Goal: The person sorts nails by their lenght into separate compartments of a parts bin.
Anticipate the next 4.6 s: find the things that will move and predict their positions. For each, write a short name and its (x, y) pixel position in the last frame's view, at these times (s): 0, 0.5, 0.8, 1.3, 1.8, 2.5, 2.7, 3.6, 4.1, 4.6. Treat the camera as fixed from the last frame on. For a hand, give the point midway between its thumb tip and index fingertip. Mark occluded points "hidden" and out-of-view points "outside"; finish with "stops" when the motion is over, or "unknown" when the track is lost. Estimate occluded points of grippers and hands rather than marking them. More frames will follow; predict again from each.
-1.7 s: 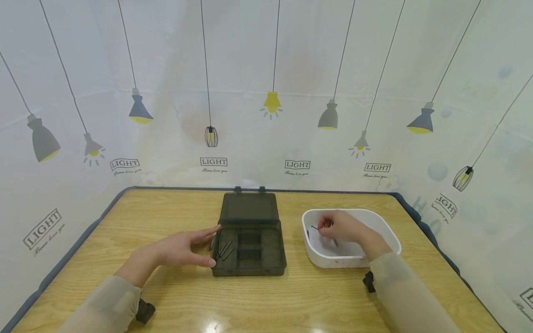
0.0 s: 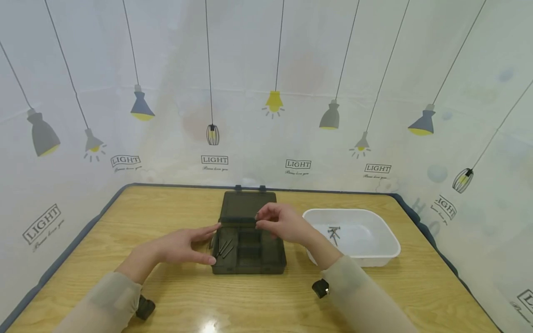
long metal nail: (257, 220) (236, 236) (234, 239) (231, 243) hidden hidden hidden hidden hidden hidden
right hand: (258, 221) (239, 231) (237, 235) (237, 235) (254, 227) (309, 227) (309, 233) (311, 235) stops

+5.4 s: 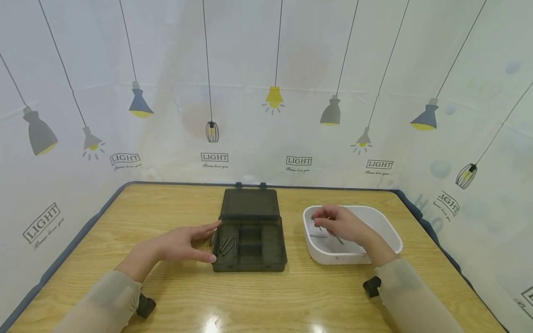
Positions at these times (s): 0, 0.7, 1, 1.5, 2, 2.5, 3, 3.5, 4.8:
long metal nail: (318, 226) (282, 221) (258, 221) (237, 234) (235, 234) hidden hidden hidden hidden
right hand: (311, 218) (281, 216) (260, 217) (241, 228) (240, 228) (247, 226) (300, 211) (320, 220) (317, 232)

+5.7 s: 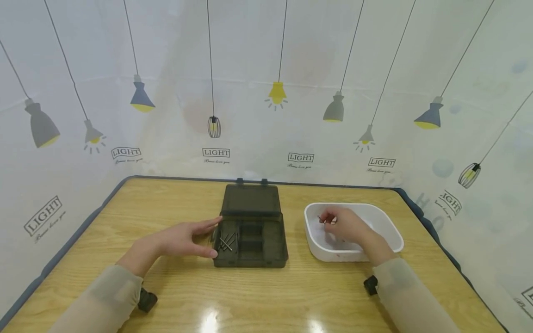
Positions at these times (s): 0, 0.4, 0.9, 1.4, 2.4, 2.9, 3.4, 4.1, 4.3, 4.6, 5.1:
long metal nail: (321, 220) (321, 214) (303, 205) (275, 208) (243, 212) (229, 223) (231, 232) (224, 246) stops
right hand: (320, 222) (319, 212) (301, 204) (276, 209) (245, 207) (234, 218) (234, 226) (264, 217) (295, 214) (327, 220) (333, 231)

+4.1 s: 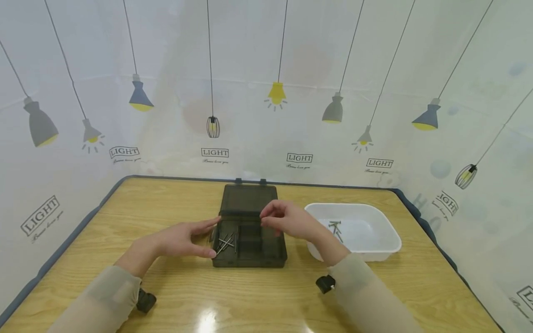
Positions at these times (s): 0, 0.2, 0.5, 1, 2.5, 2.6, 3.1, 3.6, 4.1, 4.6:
short metal nail: hidden hidden hidden (336, 234) (330, 225) (326, 224) (308, 219) (291, 220) (280, 225) (271, 249)
right hand: (263, 218) (293, 214) (325, 220) (332, 231) (325, 222) (323, 221) (308, 215) (290, 216) (280, 220) (277, 223)

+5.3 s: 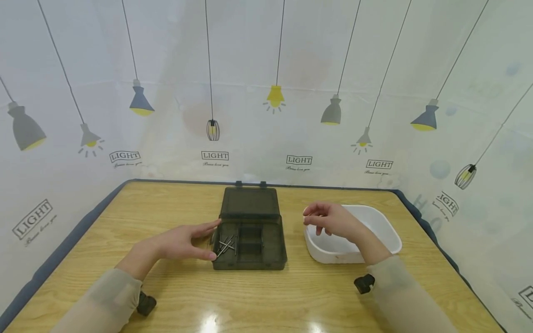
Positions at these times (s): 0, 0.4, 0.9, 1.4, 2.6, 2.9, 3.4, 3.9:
short metal nail: hidden hidden (338, 225) (337, 227) (332, 222) (323, 221) (309, 218) (296, 217)
right hand: (304, 216) (326, 218) (333, 225) (333, 228) (327, 219) (321, 217) (307, 212) (294, 212)

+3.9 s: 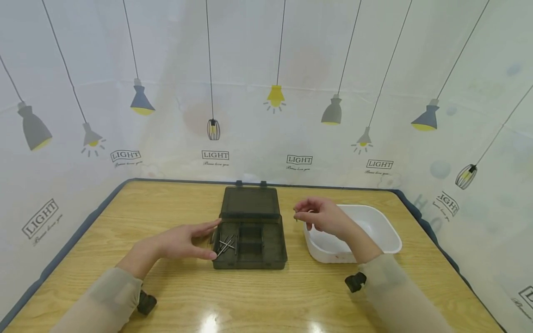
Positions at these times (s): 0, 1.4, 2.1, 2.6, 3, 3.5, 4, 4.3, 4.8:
short metal nail: (296, 216) (274, 231) (278, 248) stops
short metal nail: hidden hidden hidden (338, 233) (338, 233) (336, 233) (336, 232) (338, 226) (327, 222)
right hand: (294, 211) (275, 227) (313, 218) (334, 225) (335, 229) (336, 231) (336, 230) (334, 224) (325, 217)

